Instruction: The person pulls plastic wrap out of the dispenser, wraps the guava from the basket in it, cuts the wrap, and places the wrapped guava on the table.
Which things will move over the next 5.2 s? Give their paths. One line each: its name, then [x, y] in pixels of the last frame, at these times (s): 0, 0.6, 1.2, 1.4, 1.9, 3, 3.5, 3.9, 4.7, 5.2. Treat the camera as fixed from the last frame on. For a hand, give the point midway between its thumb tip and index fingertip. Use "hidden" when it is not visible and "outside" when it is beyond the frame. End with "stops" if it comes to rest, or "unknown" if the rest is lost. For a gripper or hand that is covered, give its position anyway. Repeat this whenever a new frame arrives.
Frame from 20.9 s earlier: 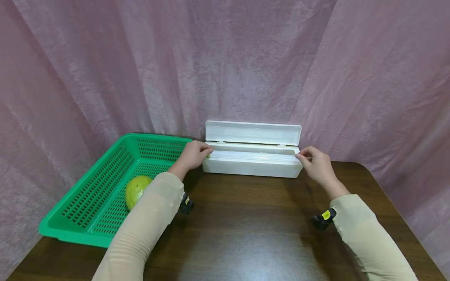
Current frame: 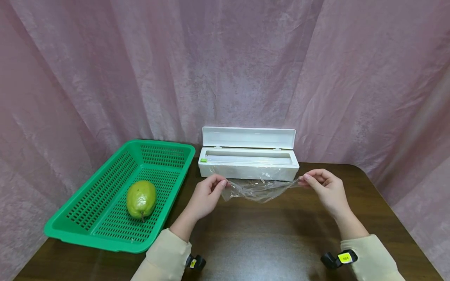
clear plastic wrap sheet: [259, 187] [255, 194] [253, 199] [251, 200] [250, 203] stops
left hand: [226, 183] [226, 196] [220, 206] [219, 209] [214, 221] [213, 216] [210, 217] [212, 206] [206, 195] [196, 192]
right hand: [302, 176] [298, 188] [295, 206] [294, 210] [297, 222] [295, 231] stops

